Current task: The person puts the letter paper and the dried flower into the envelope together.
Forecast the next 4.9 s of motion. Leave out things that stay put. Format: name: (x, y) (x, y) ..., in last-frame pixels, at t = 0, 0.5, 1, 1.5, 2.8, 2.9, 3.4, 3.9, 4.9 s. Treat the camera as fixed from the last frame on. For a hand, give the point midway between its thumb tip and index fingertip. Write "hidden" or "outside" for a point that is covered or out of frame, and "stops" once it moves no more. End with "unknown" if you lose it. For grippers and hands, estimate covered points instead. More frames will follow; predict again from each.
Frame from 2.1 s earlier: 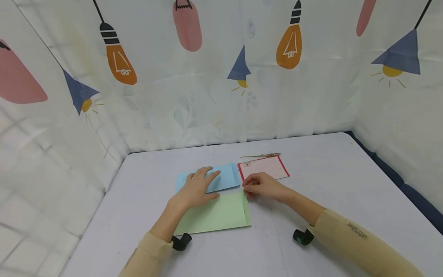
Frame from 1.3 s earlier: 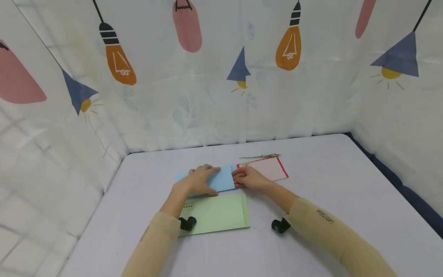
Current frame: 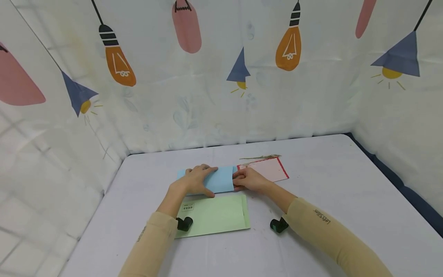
right hand: (226, 181) (227, 182) (236, 181) (251, 174) (267, 167) (267, 168) (268, 166) (267, 170) (268, 171)

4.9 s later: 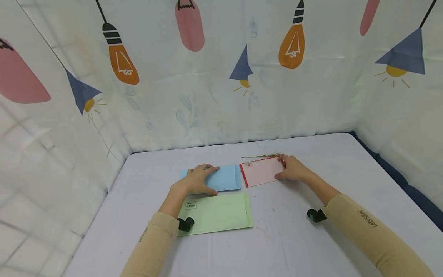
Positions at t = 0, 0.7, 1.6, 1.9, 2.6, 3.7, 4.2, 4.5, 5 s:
pink letter paper with red border: (264, 172) (264, 171) (265, 170) (264, 170) (264, 170) (264, 162) (258, 166) (258, 167) (258, 170)
right hand: (271, 170) (271, 167) (275, 166) (276, 167) (275, 167) (278, 157) (273, 162) (272, 164) (272, 168)

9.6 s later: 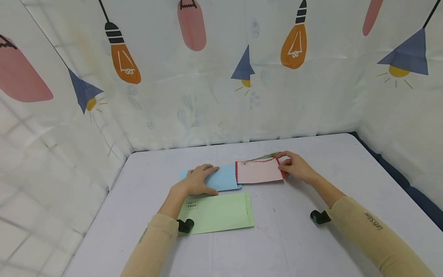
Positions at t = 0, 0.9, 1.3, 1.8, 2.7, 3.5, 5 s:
pink letter paper with red border: (260, 172) (260, 171) (260, 170) (261, 172) (260, 169) (250, 175) (245, 176)
right hand: (272, 164) (272, 163) (273, 162) (273, 163) (274, 159) (262, 168) (248, 174)

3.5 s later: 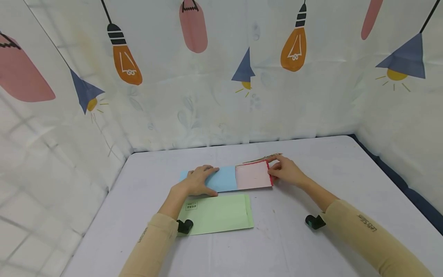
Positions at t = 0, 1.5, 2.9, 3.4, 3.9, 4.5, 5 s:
pink letter paper with red border: (250, 176) (245, 177) (241, 178) stops
right hand: (262, 169) (248, 175) (239, 176) (238, 177) (239, 178) (239, 179) (235, 179)

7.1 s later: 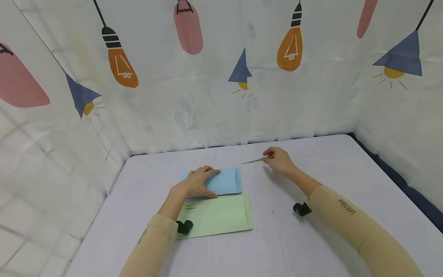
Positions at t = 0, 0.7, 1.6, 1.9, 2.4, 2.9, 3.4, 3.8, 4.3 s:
dried flower sprig: (262, 159) (263, 159) (262, 163) (263, 164) (262, 167) (261, 169) (262, 172) stops
right hand: (258, 158) (263, 157) (266, 163) (267, 166) (267, 170) (267, 173) (268, 176) stops

